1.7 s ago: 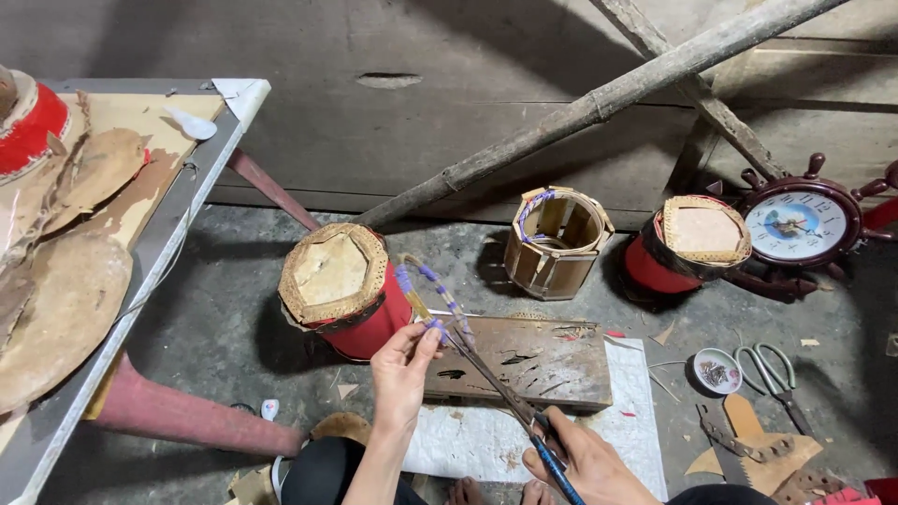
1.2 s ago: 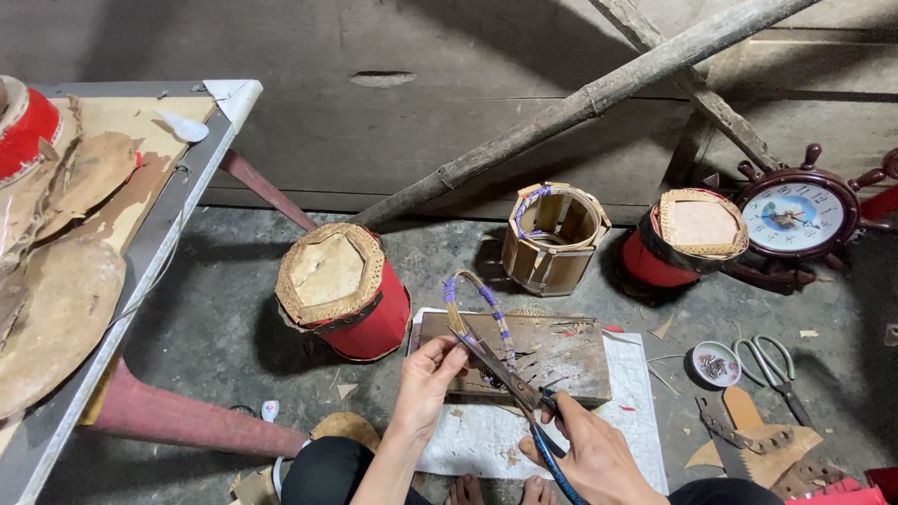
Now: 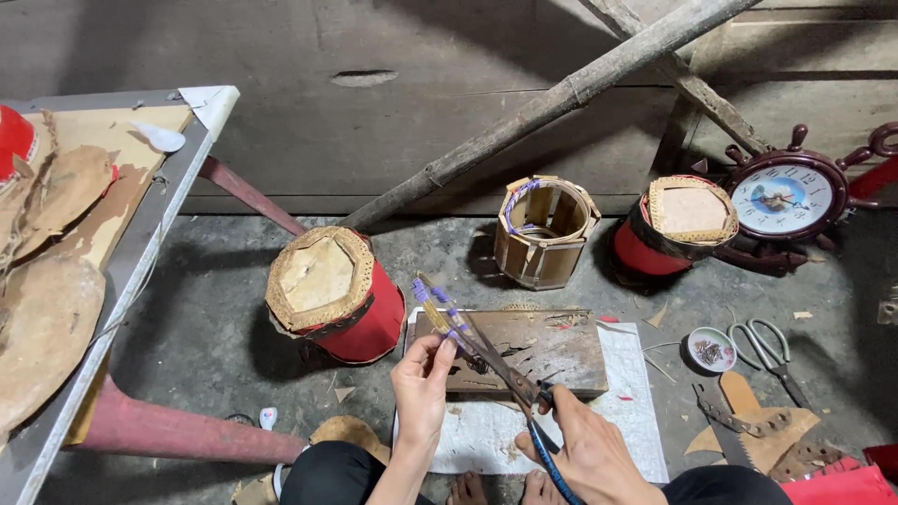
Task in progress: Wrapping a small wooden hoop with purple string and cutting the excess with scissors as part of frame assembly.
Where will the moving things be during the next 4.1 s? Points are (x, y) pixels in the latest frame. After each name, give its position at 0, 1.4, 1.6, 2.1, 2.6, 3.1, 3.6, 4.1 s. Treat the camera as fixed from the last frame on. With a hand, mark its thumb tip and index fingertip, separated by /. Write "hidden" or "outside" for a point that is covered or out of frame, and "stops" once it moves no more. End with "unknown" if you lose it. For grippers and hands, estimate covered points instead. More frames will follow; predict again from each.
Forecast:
wooden hoop wrapped with purple string: (449, 323) (465, 339) (473, 333) (492, 355) (501, 360) (502, 368) (514, 357) (518, 352)
large scissors with blue-black handles: (521, 389) (531, 381) (586, 361) (620, 345) (623, 338) (617, 344) (647, 339) (646, 343)
left hand: (452, 342)/(451, 340) (461, 349)/(468, 346) (428, 334)/(435, 331) (433, 350)/(439, 347) (444, 342)/(455, 332) (452, 351)/(451, 350) (460, 357)/(460, 330) (471, 382)/(482, 357)
right hand: (517, 433)/(551, 422) (524, 418)/(554, 413) (561, 375)/(563, 384) (561, 368)/(578, 375) (564, 367)/(589, 374) (563, 366)/(583, 373) (580, 360)/(602, 365) (590, 355)/(606, 367)

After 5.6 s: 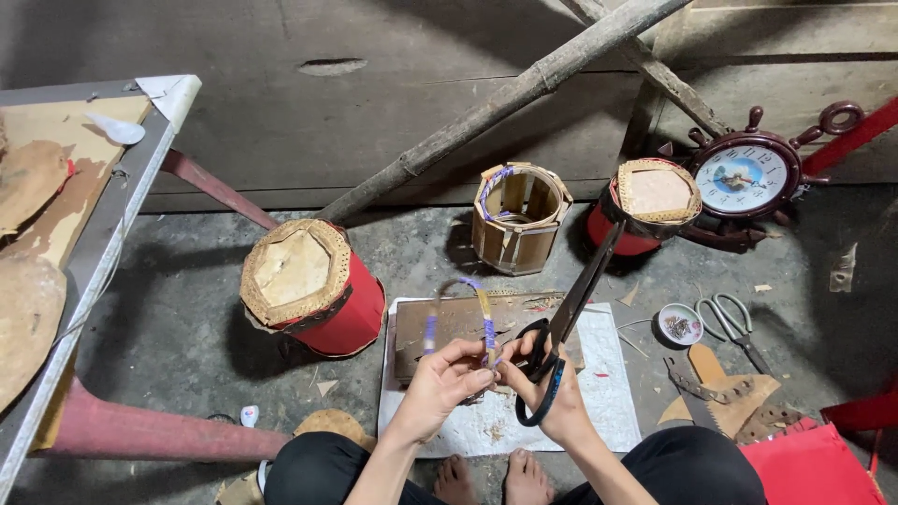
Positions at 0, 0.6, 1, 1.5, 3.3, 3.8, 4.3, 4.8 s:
wooden hoop wrapped with purple string: (460, 331) (470, 340) (470, 347) (457, 377) (489, 256) (489, 221) (457, 215) (477, 248)
large scissors with blue-black handles: (560, 328) (547, 332) (539, 335) (534, 331) (604, 407) stops
left hand: (492, 376)/(493, 353) (479, 359)/(480, 351) (485, 349)/(486, 346) (473, 350)/(477, 350) (429, 247)/(448, 241) (409, 216)/(431, 212) (405, 235)/(407, 211) (423, 273)/(420, 253)
right hand: (501, 361)/(523, 356) (489, 368)/(512, 361) (488, 368)/(509, 370) (498, 360)/(509, 354) (608, 408)/(618, 412) (515, 286)/(502, 281) (498, 271)/(480, 259) (532, 293)/(506, 264)

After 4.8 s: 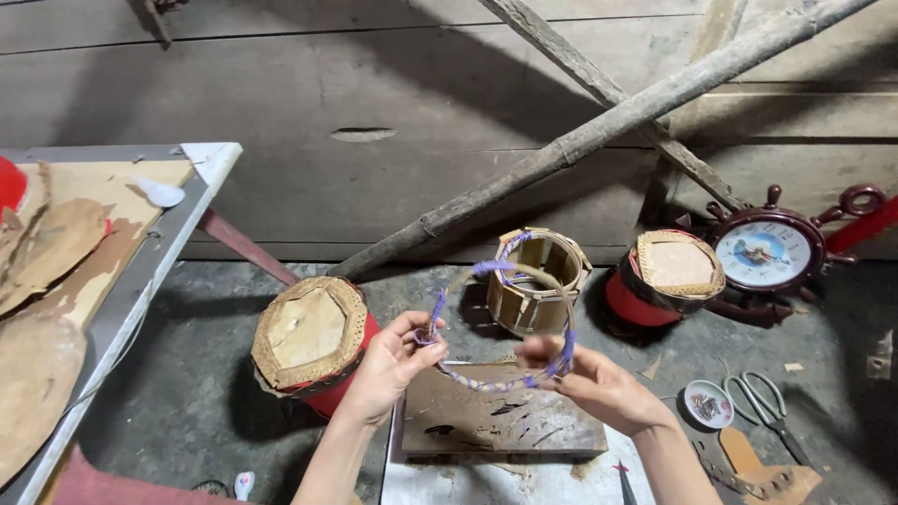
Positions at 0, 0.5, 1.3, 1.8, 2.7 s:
wooden hoop wrapped with purple string: (502, 327) (476, 366) (487, 366) (504, 408) (517, 400)
left hand: (445, 350)/(442, 327) (428, 330)/(449, 325) (443, 328)/(453, 334) (428, 437)/(426, 420) outside
right hand: (561, 379)/(530, 344) (540, 348)/(512, 349) (547, 346)/(532, 310) (547, 383)/(545, 381) outside/(491, 499)

